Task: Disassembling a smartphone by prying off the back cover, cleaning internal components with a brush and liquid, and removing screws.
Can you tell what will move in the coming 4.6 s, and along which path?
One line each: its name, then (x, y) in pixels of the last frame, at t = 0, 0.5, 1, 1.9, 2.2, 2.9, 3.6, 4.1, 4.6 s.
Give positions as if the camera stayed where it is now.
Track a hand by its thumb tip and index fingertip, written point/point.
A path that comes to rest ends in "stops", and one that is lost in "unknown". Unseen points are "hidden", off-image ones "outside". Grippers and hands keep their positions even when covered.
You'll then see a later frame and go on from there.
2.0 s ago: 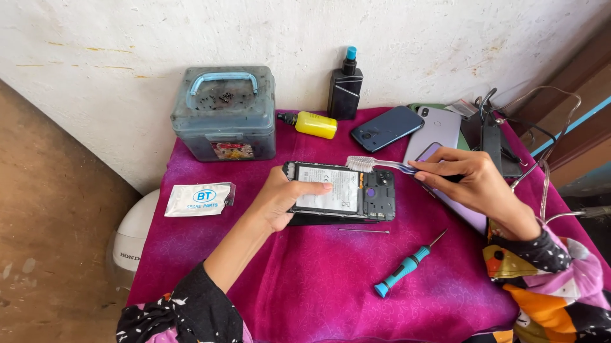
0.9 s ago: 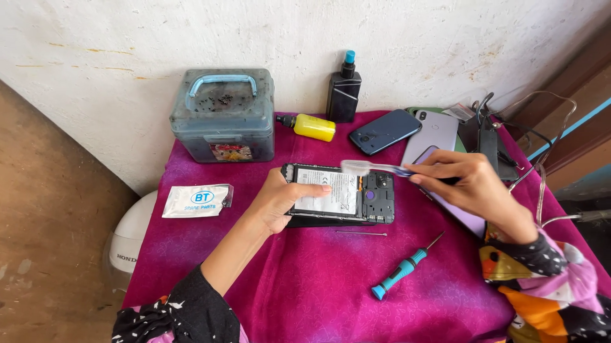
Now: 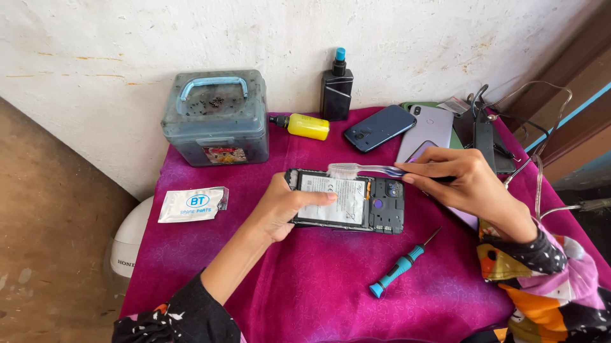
opened black smartphone: (346, 201) (353, 210) (350, 209) (360, 223) (363, 191) (309, 212) stops
clear and blue toothbrush: (390, 171) (372, 177) (373, 177) (363, 181) (387, 149) (376, 167) (377, 174) (379, 168) (382, 171)
phone battery with white label: (332, 200) (341, 207) (338, 208) (347, 216) (355, 175) (313, 194) (318, 201) (316, 197) (315, 197)
left hand: (340, 201)/(335, 181) (349, 209)/(344, 188) (348, 209)/(341, 187) (341, 211)/(340, 185) (346, 179)/(346, 161) (334, 188)/(319, 168) (335, 201)/(331, 177) (334, 194)/(325, 174) (335, 197)/(325, 174)
right hand: (406, 177)/(396, 172) (387, 182)/(377, 177) (390, 184)/(380, 178) (362, 215)/(364, 212) (364, 179)/(369, 183) (391, 176)/(379, 165) (396, 186)/(378, 169) (398, 180)/(382, 164) (399, 180)/(385, 173)

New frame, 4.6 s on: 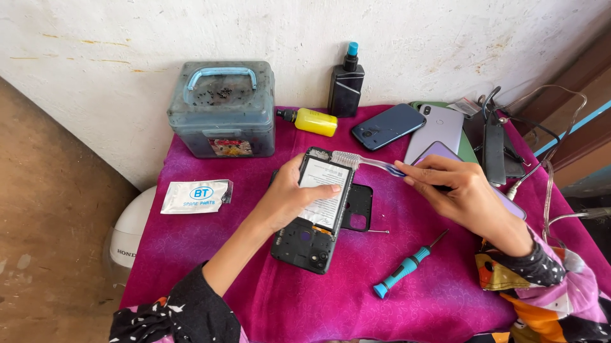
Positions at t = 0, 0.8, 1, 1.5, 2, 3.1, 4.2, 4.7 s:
opened black smartphone: (314, 211) (324, 226) (319, 218) (321, 226) (336, 232) (328, 162) stops
clear and blue toothbrush: (390, 169) (379, 171) (386, 168) (381, 173) (384, 160) (376, 178) (391, 163) (390, 163)
phone battery with white label: (321, 192) (333, 207) (328, 201) (332, 208) (351, 220) (337, 168) stops
left hand: (341, 193)/(331, 169) (353, 211)/(348, 185) (348, 204)/(343, 178) (348, 217)/(346, 189) (345, 221)/(350, 178) (339, 174)/(319, 150) (330, 173)/(311, 149) (333, 176)/(315, 148)
right hand: (407, 178)/(393, 170) (397, 181)/(382, 172) (406, 177)/(391, 170) (399, 185)/(385, 176) (378, 195)/(373, 191) (373, 204)/(376, 186) (406, 185)/(395, 158) (405, 187)/(396, 159)

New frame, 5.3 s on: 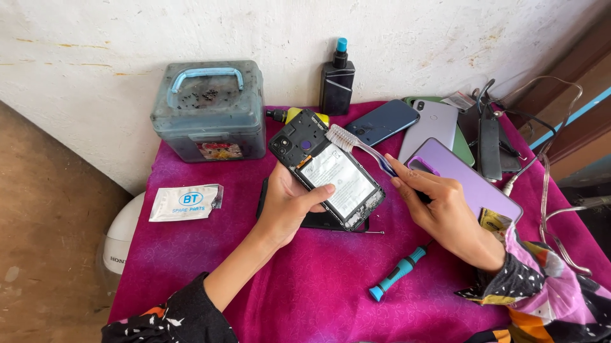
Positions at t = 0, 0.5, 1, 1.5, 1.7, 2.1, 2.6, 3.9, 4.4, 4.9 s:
opened black smartphone: (327, 170) (346, 193) (330, 210) (330, 227) (330, 223) (327, 213) (325, 208) (317, 196) (325, 198) (311, 184)
clear and blue toothbrush: (382, 161) (382, 156) (388, 158) (375, 176) (364, 188) (368, 187) (382, 184) (365, 188) (356, 203) (355, 211)
phone battery with white label: (337, 180) (353, 203) (329, 222) (327, 235) (329, 233) (326, 225) (324, 220) (317, 206) (327, 208) (315, 194)
left hand: (334, 187)/(317, 156) (350, 207)/(338, 172) (333, 209)/(333, 160) (348, 225)/(343, 182) (343, 220)/(345, 192) (341, 209)/(338, 176) (341, 206)/(334, 170) (328, 190)/(314, 158) (337, 201)/(321, 160) (321, 184)/(303, 149)
right hand: (395, 186)/(389, 154) (400, 176)/(387, 157) (407, 172)/(396, 160) (395, 188)/(380, 173) (388, 196)/(372, 181) (393, 200)/(378, 185) (402, 197)/(388, 180) (380, 198)/(378, 188) (372, 210)/(367, 197) (366, 244)/(370, 236)

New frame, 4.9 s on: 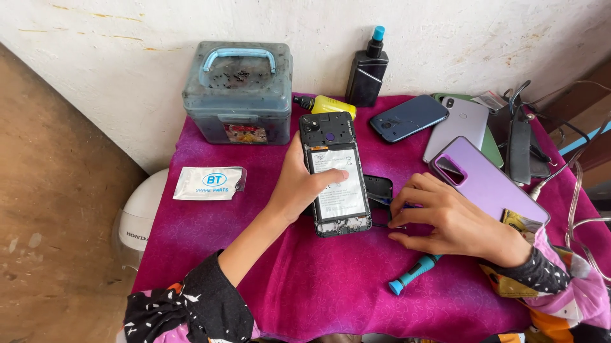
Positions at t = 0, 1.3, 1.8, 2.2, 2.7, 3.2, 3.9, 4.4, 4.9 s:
opened black smartphone: (335, 174) (339, 178) (341, 181) (344, 184) (343, 185) (343, 185) (347, 188) stops
phone battery with white label: (338, 184) (341, 187) (345, 188) (347, 192) (347, 193) (348, 192) (350, 194) (348, 194) (348, 199)
thin metal pry pin: (384, 226) (395, 218) (402, 223) (404, 231) (396, 245) (404, 256) (411, 259) (408, 257) (417, 263)
left hand: (346, 175)/(329, 139) (349, 177)/(329, 143) (360, 186)/(332, 143) (364, 189)/(336, 145) (363, 191)/(337, 147) (365, 191)/(336, 148) (366, 194)/(342, 150) (364, 191)/(341, 150) (366, 197)/(347, 156)
right hand: (388, 238)/(392, 230) (405, 224)/(384, 205) (378, 233)/(380, 230) (381, 229)/(380, 231) (381, 242)/(384, 237) (384, 242)/(386, 238) (388, 243)/(396, 246) (387, 244)/(393, 246) (390, 247)/(402, 251)

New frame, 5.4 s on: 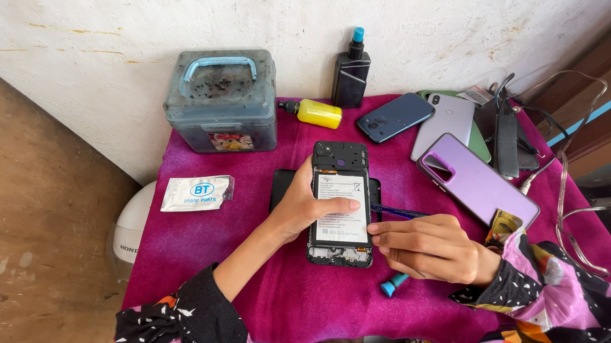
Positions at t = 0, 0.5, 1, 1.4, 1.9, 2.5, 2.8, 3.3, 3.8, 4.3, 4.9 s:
opened black smartphone: (340, 204) (335, 205) (339, 208) (344, 203) (348, 192) (351, 193) (352, 196) (354, 199) (354, 198) (352, 197) (350, 194)
phone battery with white label: (341, 208) (336, 210) (340, 212) (346, 201) (349, 194) (353, 195) (355, 198) (360, 197) (359, 197) (363, 207) (366, 211)
thin metal pry pin: (414, 270) (419, 268) (423, 265) (427, 264) hidden hidden hidden hidden hidden (438, 267) (440, 269)
left hand: (357, 207)/(345, 167) (352, 196)/(342, 168) (356, 202)/(347, 172) (349, 191)/(343, 165) (316, 187)/(333, 154) (323, 201)/(331, 163) (324, 203)/(333, 163) (327, 205)/(338, 162) (330, 203)/(337, 157) (325, 201)/(336, 158) (322, 197)/(334, 156)
right hand: (380, 257)/(384, 253) (378, 255)/(385, 253) (380, 252)/(385, 253) (387, 241)/(394, 242) (393, 233)/(398, 225) (402, 227)/(406, 222) (400, 226)/(399, 223) (401, 223)/(420, 238) (396, 219)/(398, 227) (401, 235)/(420, 248) (404, 241)/(432, 258)

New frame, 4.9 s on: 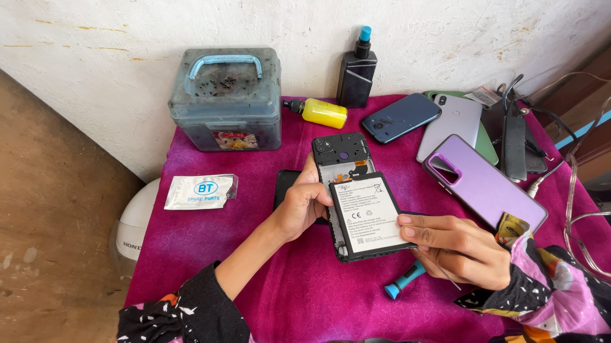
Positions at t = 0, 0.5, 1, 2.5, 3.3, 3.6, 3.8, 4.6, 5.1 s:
opened black smartphone: (355, 196) (316, 172) (309, 174) (330, 214) stops
phone battery with white label: (371, 214) (382, 207) (370, 204) (364, 228) stops
thin metal pry pin: (447, 274) (453, 270) (423, 265) (392, 190) stops
blue-handled screwdriver: (418, 270) (418, 270) (418, 270) (418, 270) (404, 277) (390, 283) (420, 239) (445, 150) (443, 150)
left hand: (327, 199)/(339, 157) (303, 163)/(306, 127) (300, 159)/(306, 130) (335, 202)/(346, 154) (338, 192)/(341, 152) (337, 192)/(340, 152) (337, 194)/(340, 153) (348, 181)/(345, 157) (349, 183)/(347, 154)
right hand: (410, 245)/(438, 263) (421, 240)/(441, 256) (405, 238)/(416, 247) (397, 199)/(395, 193) (393, 289)/(367, 278) (387, 293)/(344, 272) (413, 253)/(403, 244) (455, 150)/(453, 142) (451, 151)/(448, 140)

